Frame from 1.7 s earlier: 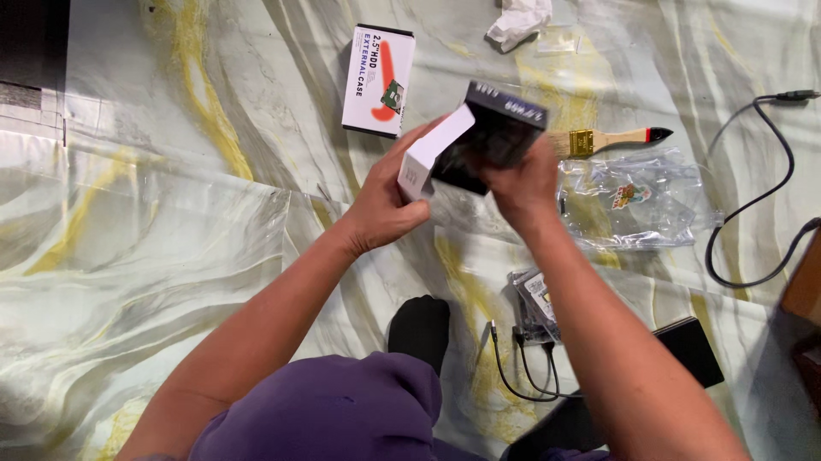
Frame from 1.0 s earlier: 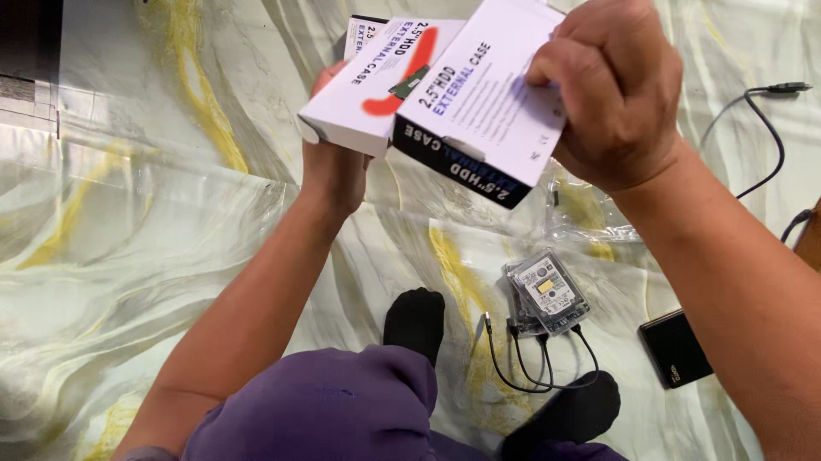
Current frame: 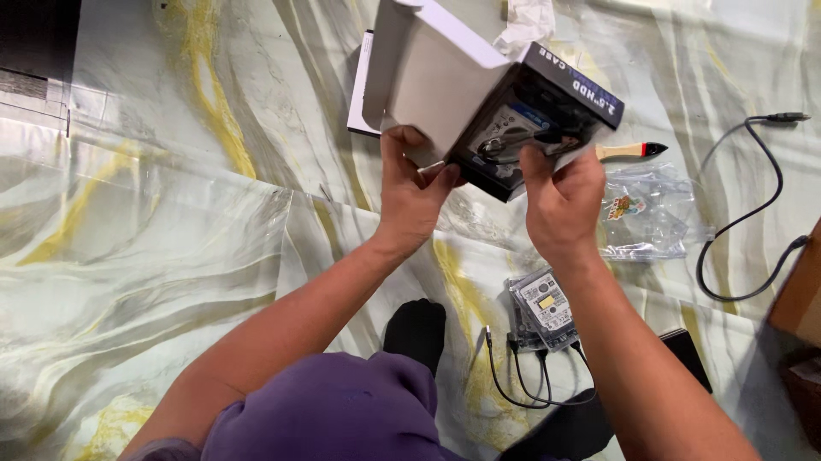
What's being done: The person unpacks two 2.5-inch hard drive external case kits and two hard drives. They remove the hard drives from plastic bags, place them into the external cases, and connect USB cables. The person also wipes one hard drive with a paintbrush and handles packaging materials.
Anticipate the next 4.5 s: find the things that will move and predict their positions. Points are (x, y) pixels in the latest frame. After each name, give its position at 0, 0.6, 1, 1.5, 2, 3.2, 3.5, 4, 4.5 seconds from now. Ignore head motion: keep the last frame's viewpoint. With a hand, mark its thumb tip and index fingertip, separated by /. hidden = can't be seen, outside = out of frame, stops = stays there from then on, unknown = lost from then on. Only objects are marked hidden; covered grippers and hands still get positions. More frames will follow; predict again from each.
white 2.5" HDD case box with blue-label drive and cable: (503, 113) (454, 194) (409, 212) (390, 267) (367, 280) (481, 204) (495, 202) (505, 236) (505, 236)
clear plastic bag with colorful sticker: (645, 214) (645, 214) (645, 214) (645, 214) (645, 214) (645, 214) (645, 214) (640, 233) (632, 134)
small black pad with yellow backing: (575, 227) (575, 227) (575, 227) (575, 227) (575, 227) (575, 227) (575, 227) (575, 227) (521, 123)
left hand: (454, 167)/(423, 140) (456, 164)/(489, 160) (384, 181)/(416, 166) (375, 229)/(401, 226) (354, 248)/(376, 250) (444, 233)/(451, 235) (433, 248)/(442, 263) (537, 257)/(516, 240) (525, 148)/(506, 88)
right hand: (523, 150)/(528, 133) (454, 202)/(472, 185) (413, 228)/(410, 208) (403, 284)/(397, 261) (392, 303)/(385, 276) (498, 219)/(502, 219) (511, 213)/(517, 212) (736, 244)/(716, 229) (682, 155)/(661, 164)

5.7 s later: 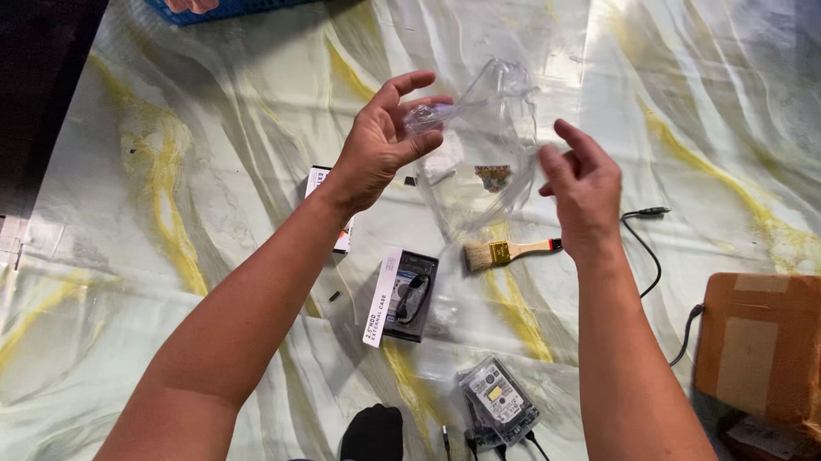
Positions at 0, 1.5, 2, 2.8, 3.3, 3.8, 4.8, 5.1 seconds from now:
clear plastic bag with colorful sticker: (481, 147) (538, 123) (542, 120) (548, 223) (490, 180) (262, 150) (213, 289) (213, 289)
small black pad with yellow backing: (410, 181) (410, 181) (410, 181) (410, 181) (410, 181) (410, 181) (440, 196) hidden
left hand: (440, 136)/(429, 76) (491, 118)/(492, 112) (496, 117)/(491, 115) (487, 162)/(466, 144) (437, 159)/(409, 136) (216, 181)/(226, 176) (347, 277)/(336, 271) (339, 272)/(338, 271)
right hand: (544, 152)/(554, 128) (534, 130)/(534, 123) (540, 121)/(544, 116) (592, 204)/(585, 214) (584, 200)/(568, 201) (464, 180)/(459, 177) (464, 202)/(468, 204) (484, 217)/(478, 211)

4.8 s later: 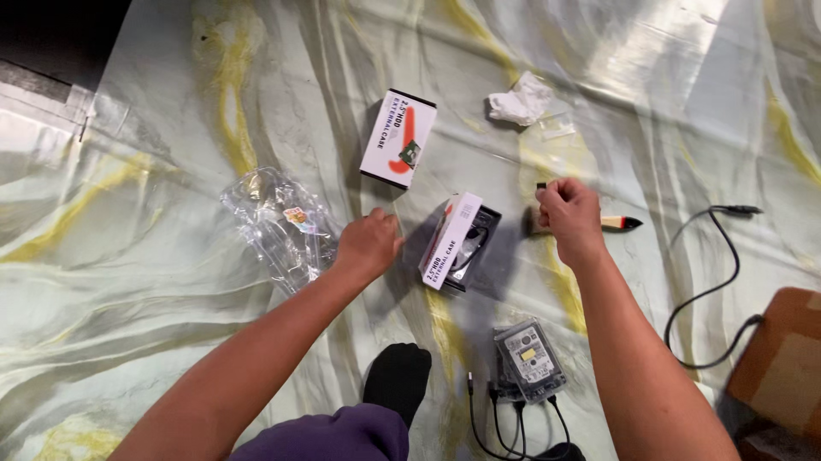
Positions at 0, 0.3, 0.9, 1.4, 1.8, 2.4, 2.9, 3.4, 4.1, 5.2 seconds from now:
white 2.5" HDD case box with red graphic: (399, 138) (399, 138) (399, 138) (399, 138) (399, 138) (399, 138) (399, 138) (399, 138) (399, 138) (417, 145)
crumpled white tissue: (520, 100) (520, 100) (520, 100) (520, 100) (594, 106) (672, 247) (642, 298) (584, 318) (579, 289) (584, 289)
small black pad with yellow backing: (541, 187) hidden hidden hidden hidden hidden hidden hidden hidden (569, 298)
left hand: (399, 242)/(389, 233) (390, 234)/(389, 233) (536, 172)/(533, 160) (509, 88)/(494, 91) (561, 138)/(556, 139) (613, 236)/(597, 253) (561, 280)/(551, 288) (530, 311)/(521, 322) (527, 301)/(523, 282) (447, 144)/(420, 122)
right hand: (540, 190)/(543, 193) (559, 211)/(552, 203) (553, 192)/(545, 185) (619, 243)/(613, 233) (648, 249)/(638, 241) (678, 266)/(680, 273) (736, 313)/(714, 312) (577, 334)/(597, 305) (651, 284)/(646, 279) (599, 314)/(602, 291)

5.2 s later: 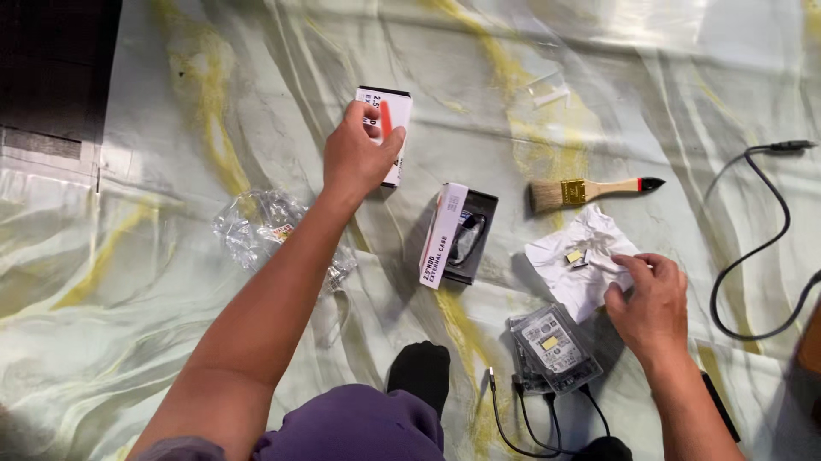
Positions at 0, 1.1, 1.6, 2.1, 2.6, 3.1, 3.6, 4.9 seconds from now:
white 2.5" HDD case box with red graphic: (382, 133) (366, 286) (470, 272) (468, 266) (471, 232) (447, 264) (484, 253) (505, 249)
crumpled white tissue: (584, 260) (602, 302) stops
left hand: (406, 128)/(376, 110) (385, 336)/(343, 250) (487, 311)/(442, 250) (452, 287)/(445, 255) (454, 259)/(449, 238) (433, 281)/(424, 269) (454, 266)/(467, 252) (488, 259)/(480, 219)
right hand: (613, 282)/(615, 256) (462, 215)/(456, 189) (481, 303)/(481, 299) (484, 297)/(497, 281) (509, 281)/(504, 263) (487, 298)/(487, 278) (515, 318)/(542, 279) (550, 263)/(567, 258)

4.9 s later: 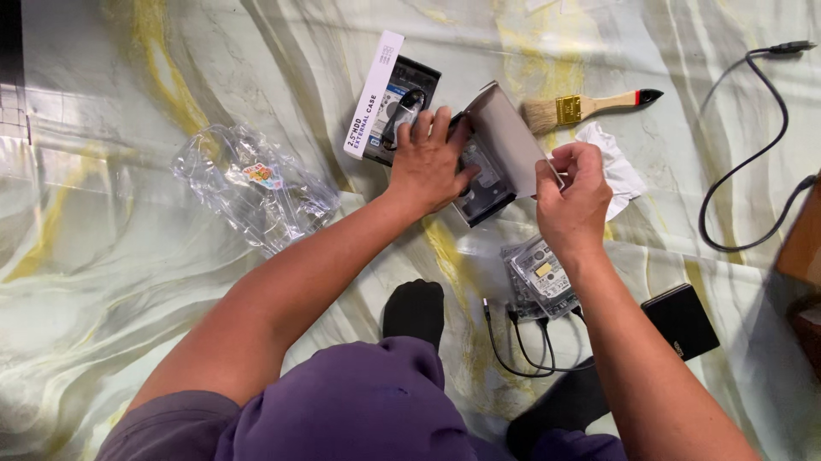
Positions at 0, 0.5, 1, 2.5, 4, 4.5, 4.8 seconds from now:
white 2.5" HDD case box with red graphic: (490, 163) (493, 172) (489, 167) (494, 190) (453, 177) (452, 187) (454, 186)
left hand: (475, 168)/(464, 124) (472, 144)/(460, 133) (470, 145)/(467, 135) (502, 131)/(516, 111) (421, 155)/(416, 142) (422, 176)/(403, 164) (416, 188)/(410, 176)
right hand: (542, 163)/(559, 154) (532, 177)/(549, 165) (527, 183)/(539, 170) (496, 205)/(514, 180) (488, 222)/(505, 199) (476, 219)/(498, 205) (452, 232)/(503, 168)

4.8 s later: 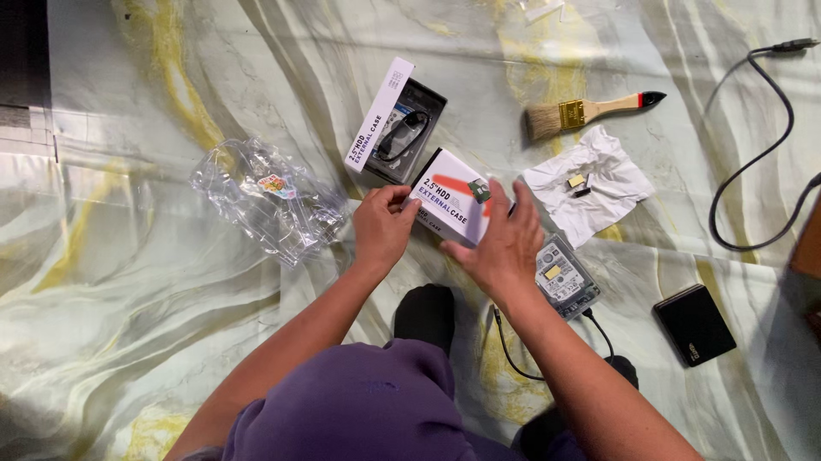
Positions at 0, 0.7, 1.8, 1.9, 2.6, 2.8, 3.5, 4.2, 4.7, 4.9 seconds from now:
white 2.5" HDD case box with red graphic: (452, 200) (462, 234) (451, 253) (447, 254) (439, 200) (437, 204) (433, 214) (450, 228) (436, 230) (442, 232)
left hand: (414, 202)/(408, 191) (449, 232)/(430, 168) (463, 244)/(439, 179) (464, 239)/(441, 176) (434, 168)/(419, 156) (435, 173)/(409, 162) (437, 186)/(402, 177) (438, 194)/(449, 177) (318, 180)/(304, 168) (412, 236)/(388, 199)
right hand: (451, 245)/(499, 181) (452, 270)/(463, 210) (469, 238)/(462, 196) (462, 238)/(461, 195) (464, 274)/(466, 223) (469, 265)/(469, 225) (471, 256)/(469, 246) (471, 247)/(466, 228) (449, 250)/(454, 233) (452, 250)/(449, 231)

